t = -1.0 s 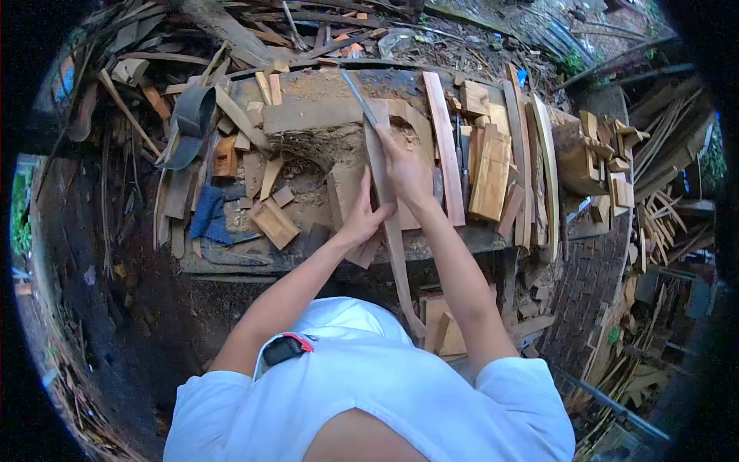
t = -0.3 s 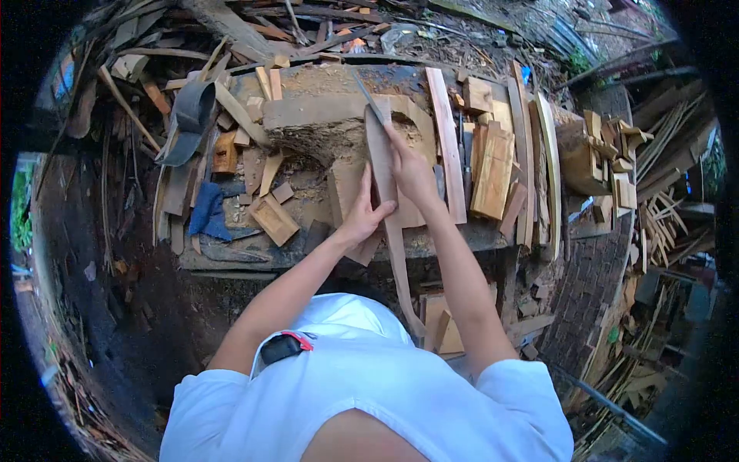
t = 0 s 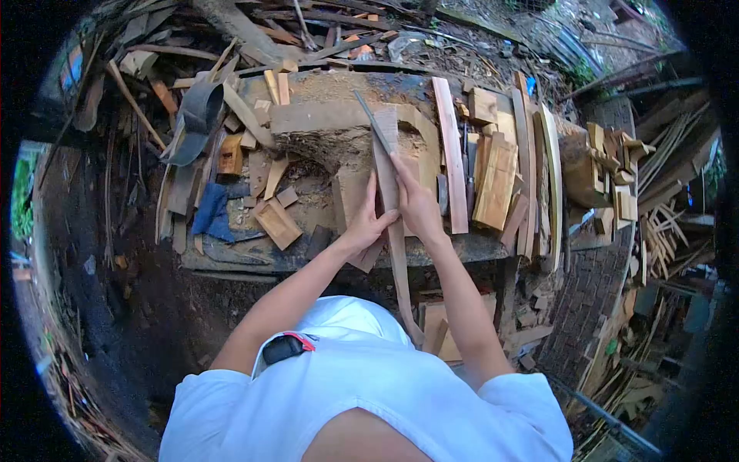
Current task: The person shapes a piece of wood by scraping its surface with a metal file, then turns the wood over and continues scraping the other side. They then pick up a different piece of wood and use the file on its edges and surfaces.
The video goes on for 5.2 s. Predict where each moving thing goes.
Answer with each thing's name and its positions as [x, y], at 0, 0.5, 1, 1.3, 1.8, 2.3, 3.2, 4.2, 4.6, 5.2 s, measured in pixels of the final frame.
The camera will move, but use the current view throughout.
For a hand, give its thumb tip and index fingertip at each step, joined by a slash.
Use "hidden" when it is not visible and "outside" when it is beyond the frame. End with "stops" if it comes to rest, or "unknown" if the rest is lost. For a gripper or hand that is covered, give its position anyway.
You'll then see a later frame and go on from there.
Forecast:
long metal file: [374, 124] [373, 115] [376, 106] [376, 99] [374, 102] [403, 131] [374, 101] [373, 117] [373, 93] [371, 107]
right hand: [399, 175]/[394, 149] [398, 168]/[393, 143] [397, 154]/[394, 131] [397, 151]/[393, 127] [396, 150]/[392, 127] [406, 168]/[409, 145] [395, 146]/[390, 122] [395, 161]/[390, 138] [395, 139]/[390, 119] [395, 153]/[390, 132]

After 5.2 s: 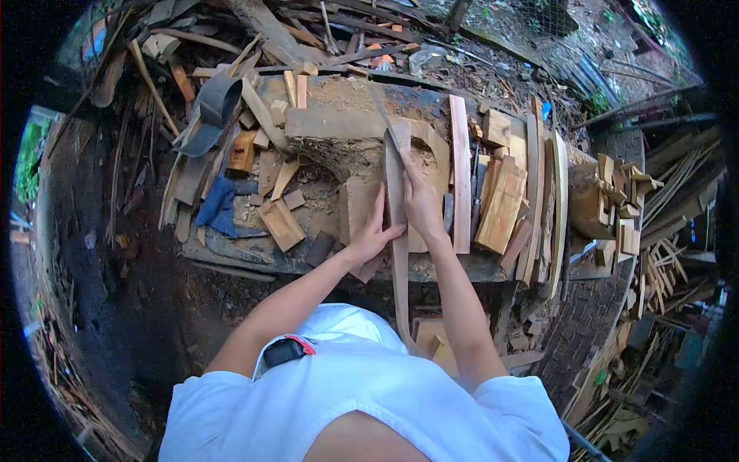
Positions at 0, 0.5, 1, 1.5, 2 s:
long metal file: [387, 121] [385, 126] [385, 124] [389, 116] [425, 141]
right hand: [406, 170]/[402, 148] [403, 173]/[399, 150] [404, 173]/[401, 150] [403, 164]/[402, 142] [423, 190]/[432, 164]

